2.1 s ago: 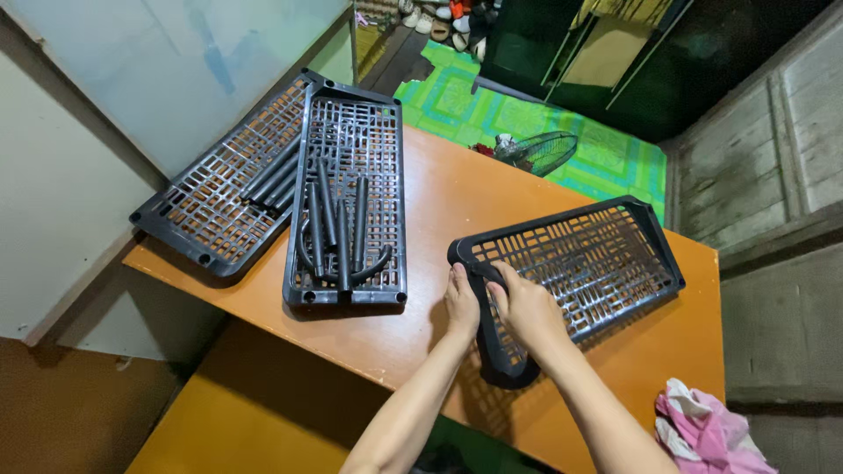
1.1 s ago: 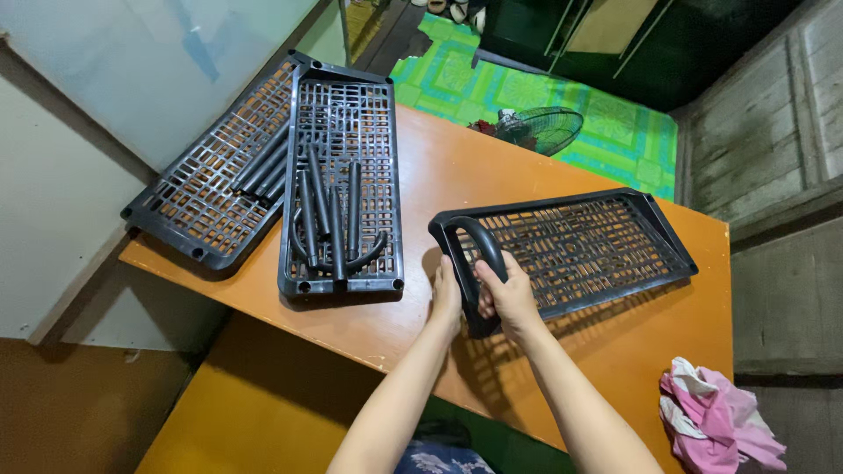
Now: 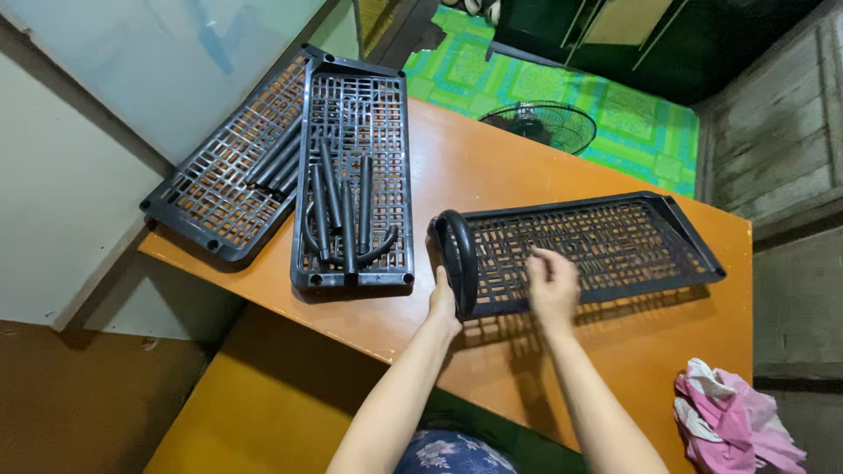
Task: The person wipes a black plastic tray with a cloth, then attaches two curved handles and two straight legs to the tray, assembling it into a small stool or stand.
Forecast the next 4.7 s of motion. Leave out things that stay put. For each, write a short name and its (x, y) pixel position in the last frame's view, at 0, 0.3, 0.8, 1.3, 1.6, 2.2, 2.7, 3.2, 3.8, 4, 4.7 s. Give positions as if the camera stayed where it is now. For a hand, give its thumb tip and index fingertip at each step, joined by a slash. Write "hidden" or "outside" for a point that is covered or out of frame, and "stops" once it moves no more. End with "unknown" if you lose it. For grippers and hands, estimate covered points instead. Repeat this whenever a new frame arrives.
black plastic lattice tray: (577, 254) (567, 255) (575, 254) (562, 258) (559, 250) (559, 250) (559, 250) (559, 250) (515, 255) (524, 251) (536, 258)
curved black handle: (460, 257) (441, 262) (447, 246) (436, 231) (436, 226) (436, 226) (436, 226) (436, 226) (375, 228) (383, 217) (400, 203)
curved black handle: (337, 261) (337, 261) (337, 261) (337, 261) (337, 261) (354, 269) (334, 247) (455, 237) (707, 313) (739, 329) (738, 309)
straight black tube leg: (320, 212) (320, 212) (320, 212) (320, 212) (320, 212) (320, 205) (260, 191) (334, 205) (297, 213) stops
straight black tube leg: (348, 230) (348, 230) (348, 230) (348, 230) (348, 230) (328, 215) (276, 179) (344, 211) (308, 222) stops
left hand: (441, 269)/(469, 270) (423, 265)/(442, 270) (471, 265)/(467, 266) (404, 245)/(397, 231) (374, 250)/(336, 223) (331, 243)/(309, 220) (287, 231)/(263, 212) (355, 241)/(330, 219) (520, 304)/(540, 280) (521, 298)/(542, 282) (532, 315)/(540, 289)
right hand: (534, 264)/(538, 255) (583, 306)/(601, 315) (549, 300)/(538, 299) (515, 295)/(510, 297) (428, 292)/(433, 295) (370, 272)/(358, 262) (382, 276)/(377, 265) (477, 271)/(472, 262) (695, 325)/(688, 319) (734, 339)/(721, 331) (730, 312)/(723, 306)

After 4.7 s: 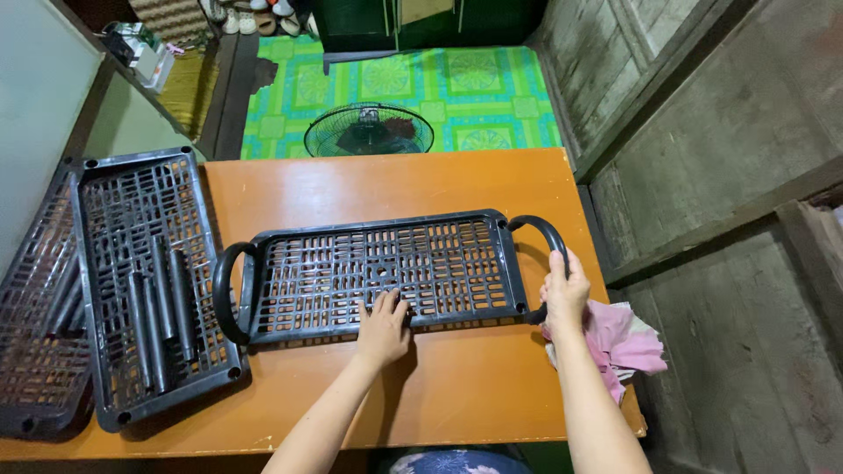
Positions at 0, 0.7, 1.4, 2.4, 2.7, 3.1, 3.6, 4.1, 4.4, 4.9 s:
curved black handle: (557, 250) (546, 229) (531, 226) (540, 225) (534, 224) (523, 227) (519, 230) (537, 231) (551, 218) (540, 217)
left hand: (404, 333)/(402, 304) (481, 295)/(472, 266) (482, 296)/(474, 267) (490, 304)/(485, 272) (491, 304)/(485, 272) (489, 304)/(483, 272) (488, 301)/(482, 271) (541, 227)/(530, 235) (539, 227)/(524, 238) (503, 231)/(496, 213)
right hand: (555, 254)/(553, 247) (540, 239)/(546, 233) (522, 255)/(533, 244) (537, 239)/(541, 238) (524, 246)/(534, 241) (514, 247)/(524, 241) (512, 251)/(524, 243) (514, 263)/(524, 255) stops

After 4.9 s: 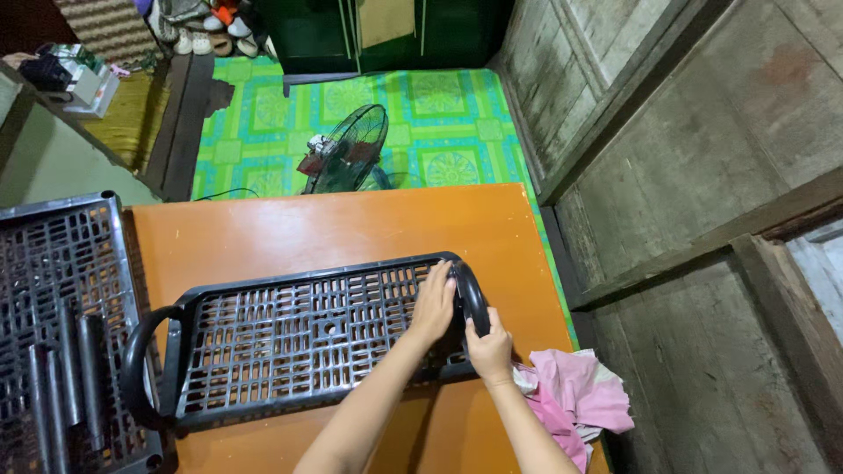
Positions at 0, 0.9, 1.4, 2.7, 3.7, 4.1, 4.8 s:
black plastic lattice tray: (328, 334) (326, 335) (325, 333) (299, 359) (350, 327) (364, 322) (334, 335)
curved black handle: (133, 367) (133, 367) (135, 367) (97, 359) (142, 360) (180, 354) (177, 357)
curved black handle: (476, 303) (480, 299) (482, 305) (429, 368) (500, 294) (516, 293) (484, 310)
straight black tube leg: (95, 383) (95, 383) (95, 383) (95, 383) (95, 383) (136, 394) (198, 409)
left hand: (454, 284)/(448, 263) (453, 354)/(451, 323) (418, 387)/(411, 378) (444, 302)/(435, 285) (259, 348)/(238, 323) (179, 403)/(157, 384) (200, 377)/(192, 360)
right hand: (469, 319)/(477, 315) (476, 319)/(483, 315) (500, 314)/(476, 310) (431, 359)/(437, 324) (478, 300)/(472, 293) (502, 277)/(497, 280) (367, 393)/(345, 366)

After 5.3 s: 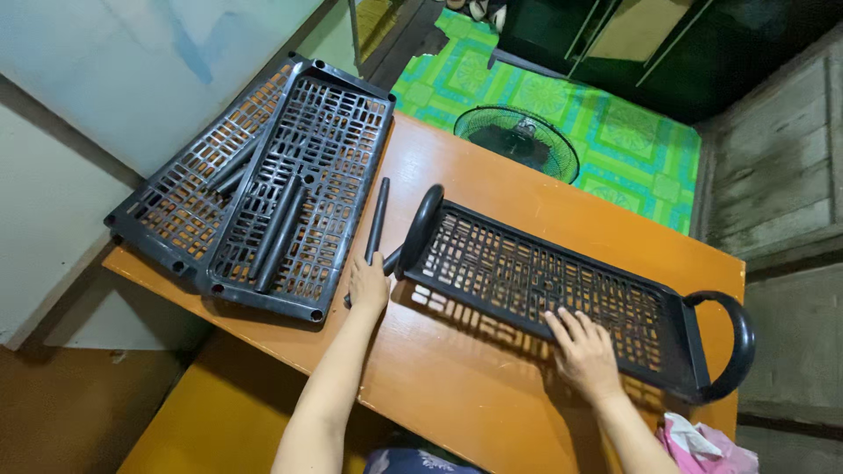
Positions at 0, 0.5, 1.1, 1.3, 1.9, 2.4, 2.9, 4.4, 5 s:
black plastic lattice tray: (549, 292) (573, 266) (560, 288) (557, 289) (570, 290) (570, 290) (570, 290) (582, 286) (577, 299)
curved black handle: (423, 226) (451, 145) hidden hidden hidden hidden hidden (481, 213) (475, 224)
curved black handle: (743, 342) (769, 302) (732, 329) (720, 334) (684, 348) (684, 348) (684, 348) hidden hidden
straight black tube leg: (378, 224) (368, 246) (377, 277) (388, 276) (518, 307) (594, 316) (671, 380) outside outside
straight black tube leg: (379, 274) (391, 261) (396, 291) (406, 298) (497, 371) (454, 305) (510, 327) (753, 295) (755, 295)
left hand: (387, 280)/(378, 259) (392, 289)/(375, 274) (410, 314)/(391, 306) (419, 319)/(403, 310) (477, 370)/(481, 352) (460, 325)/(450, 313) (489, 346)/(485, 327) (698, 305)/(696, 293) (698, 308)/(697, 297)
right hand: (560, 348)/(550, 314) (614, 256)/(608, 237) (611, 258)/(607, 241) (608, 256)/(608, 240) (524, 283)/(517, 261) (576, 290)/(574, 276) (625, 360)/(625, 345) (778, 395)/(813, 402) (763, 376)/(785, 375)

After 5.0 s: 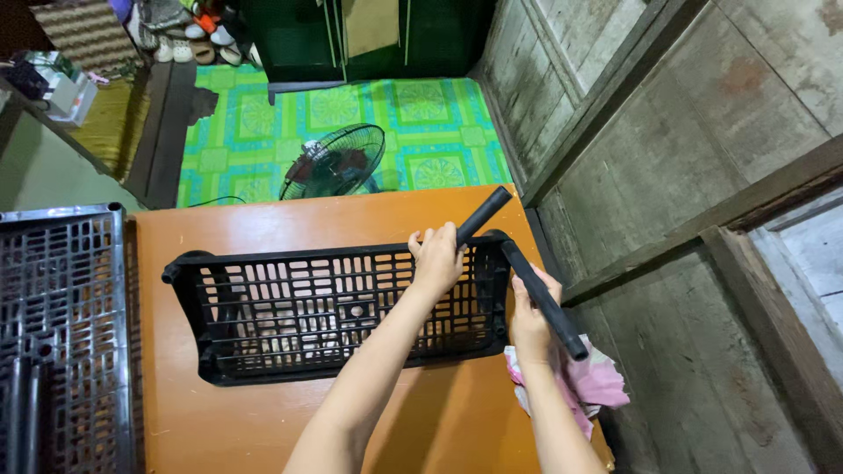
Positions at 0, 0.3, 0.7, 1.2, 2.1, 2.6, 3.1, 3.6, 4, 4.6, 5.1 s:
black plastic lattice tray: (354, 308) (355, 308) (352, 307) (348, 319) (353, 319) (329, 308) (308, 310) stops
straight black tube leg: (544, 299) (542, 303) (540, 307) (533, 323) (544, 322) (513, 294) (484, 280) (482, 285) (479, 284) stops
straight black tube leg: (474, 221) (476, 225) (475, 227) (451, 275) (520, 421) (513, 390) (481, 354) (472, 341) (470, 337) (471, 358) (472, 361)
left hand: (461, 248)/(455, 240) (462, 251)/(455, 241) (464, 252)/(458, 244) (446, 289)/(441, 274) (438, 297)/(457, 274) (403, 242)/(416, 233) (380, 240)/(394, 230) (379, 242)/(392, 234) stops
right hand: (517, 280)/(530, 269) (512, 295)/(537, 270) (519, 277)/(523, 270) (475, 347)/(480, 323) (510, 396)/(512, 379) (505, 383)/(514, 358) (477, 359)/(486, 334) (472, 343)/(480, 324) (469, 333)/(478, 326) (465, 325)/(463, 332) (460, 342)/(465, 346)

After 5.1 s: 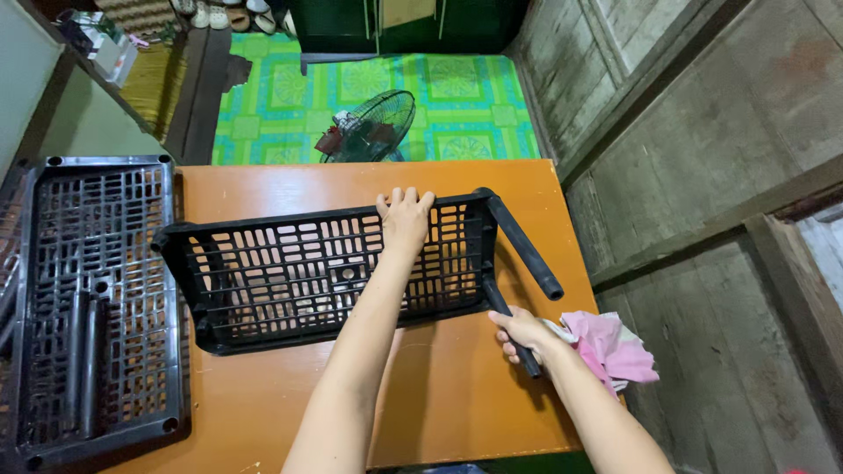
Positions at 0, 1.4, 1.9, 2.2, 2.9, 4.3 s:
black plastic lattice tray: (342, 271) (320, 277) (320, 277) (320, 277) (320, 277) (368, 262)
straight black tube leg: (524, 246) (453, 251) stops
straight black tube leg: (511, 328) (486, 320) stops
straight black tube leg: (75, 358) (75, 358) (75, 358) (79, 339) (317, 313) (406, 327)
straight black tube leg: (92, 367) (92, 367) (92, 367) (93, 342) (330, 315) (413, 328)
left hand: (418, 206)/(427, 201) (201, 350)/(159, 344) (118, 375)/(81, 368) (108, 375)/(44, 367) (315, 359)/(286, 335) (225, 322)/(216, 311)
right hand: (493, 314)/(496, 318) (425, 322)/(429, 289) (317, 365)/(314, 341) (294, 367)/(287, 347) (319, 337)/(320, 322) (412, 343)/(413, 326)

